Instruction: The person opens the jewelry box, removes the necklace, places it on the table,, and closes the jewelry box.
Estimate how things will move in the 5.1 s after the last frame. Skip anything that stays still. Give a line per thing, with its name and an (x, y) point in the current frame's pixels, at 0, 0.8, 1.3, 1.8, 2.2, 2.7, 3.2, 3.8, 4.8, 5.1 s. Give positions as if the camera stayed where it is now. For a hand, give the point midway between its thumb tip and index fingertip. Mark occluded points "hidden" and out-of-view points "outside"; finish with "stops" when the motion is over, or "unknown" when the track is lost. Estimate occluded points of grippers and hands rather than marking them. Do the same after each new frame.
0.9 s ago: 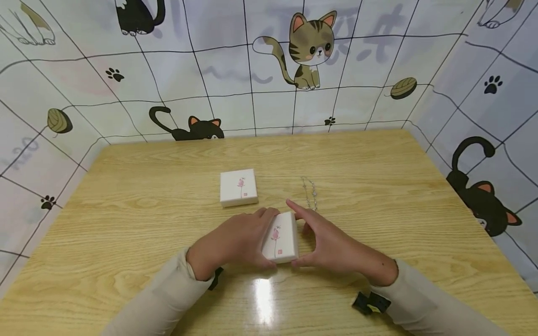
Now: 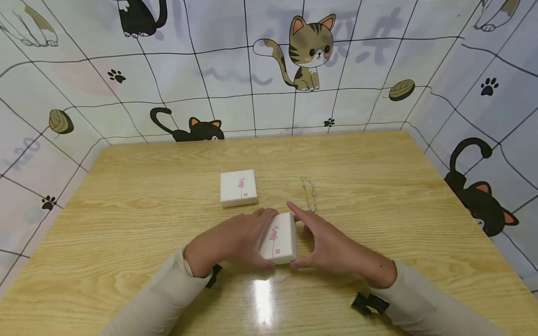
white box lid with pink flower print: (276, 237) (274, 235) (273, 232) (268, 224) (241, 226) (220, 232) (218, 232) (213, 226) stops
white jewelry box base: hidden (280, 259) (284, 253) (282, 241) stops
left hand: (280, 242) (279, 240) (278, 238) (276, 227) (248, 227) (223, 233) (223, 235) (263, 229) (282, 235) (282, 236)

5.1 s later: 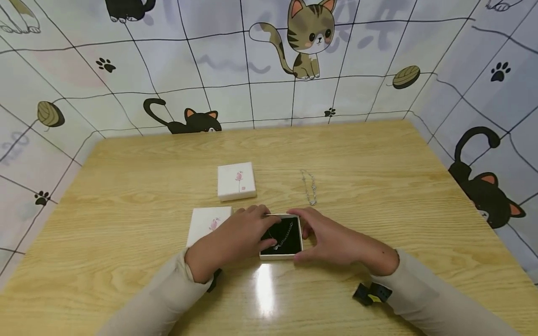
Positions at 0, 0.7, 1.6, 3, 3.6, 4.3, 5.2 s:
left hand: (282, 232) (279, 233) (278, 236) (279, 231) (273, 235) (273, 234) (268, 234)

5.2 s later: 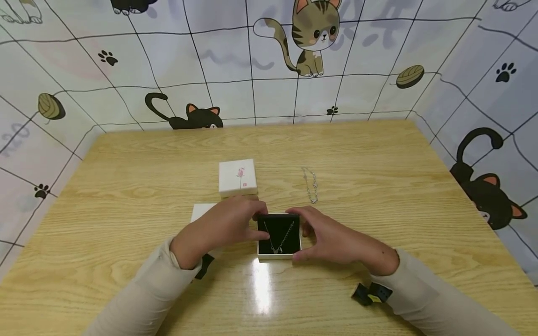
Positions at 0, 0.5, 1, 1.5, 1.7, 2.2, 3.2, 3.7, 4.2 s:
left hand: (269, 232) (266, 235) (263, 242) (265, 243) (264, 243) (264, 245) (267, 241) stops
right hand: (292, 234) (292, 234) (290, 231) (292, 222) (283, 230) (272, 234) (275, 228) stops

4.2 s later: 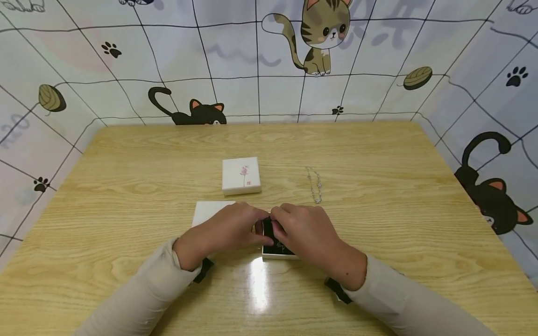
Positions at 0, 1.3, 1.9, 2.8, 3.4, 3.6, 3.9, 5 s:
silver pendant necklace: (280, 244) (280, 239) (280, 235) (282, 233) (283, 246) stops
right hand: (280, 224) (282, 216) (286, 213) (292, 208) (278, 219) (276, 223) stops

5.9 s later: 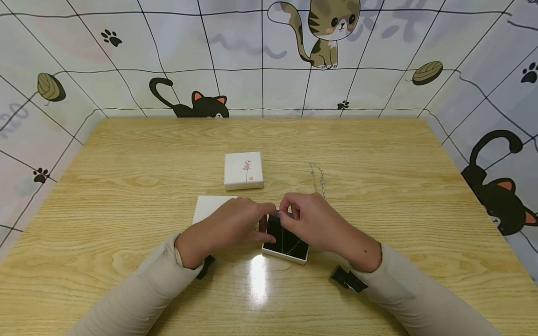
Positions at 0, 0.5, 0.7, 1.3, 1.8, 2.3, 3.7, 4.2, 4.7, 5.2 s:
left hand: (278, 235) (275, 235) (275, 235) (275, 235) (275, 233) (291, 222) (301, 223) (296, 222) stops
right hand: (285, 218) (285, 219) (287, 219) (315, 220) (305, 236) stops

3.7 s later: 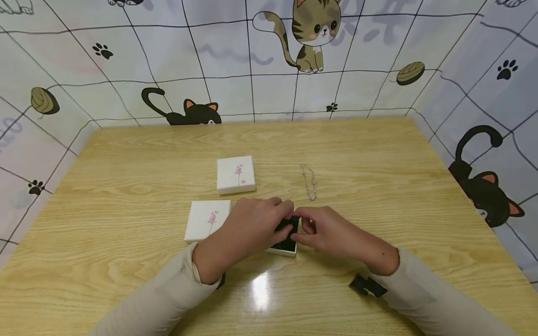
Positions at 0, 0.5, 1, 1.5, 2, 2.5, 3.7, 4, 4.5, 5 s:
black foam insert: (284, 233) (286, 235) (287, 235) (286, 235) (285, 236) (282, 240) (280, 238) (276, 239) (274, 242) (274, 243)
right hand: (293, 233) (298, 236) (297, 233) (296, 233) (297, 233) (295, 237) (297, 239) (297, 241) stops

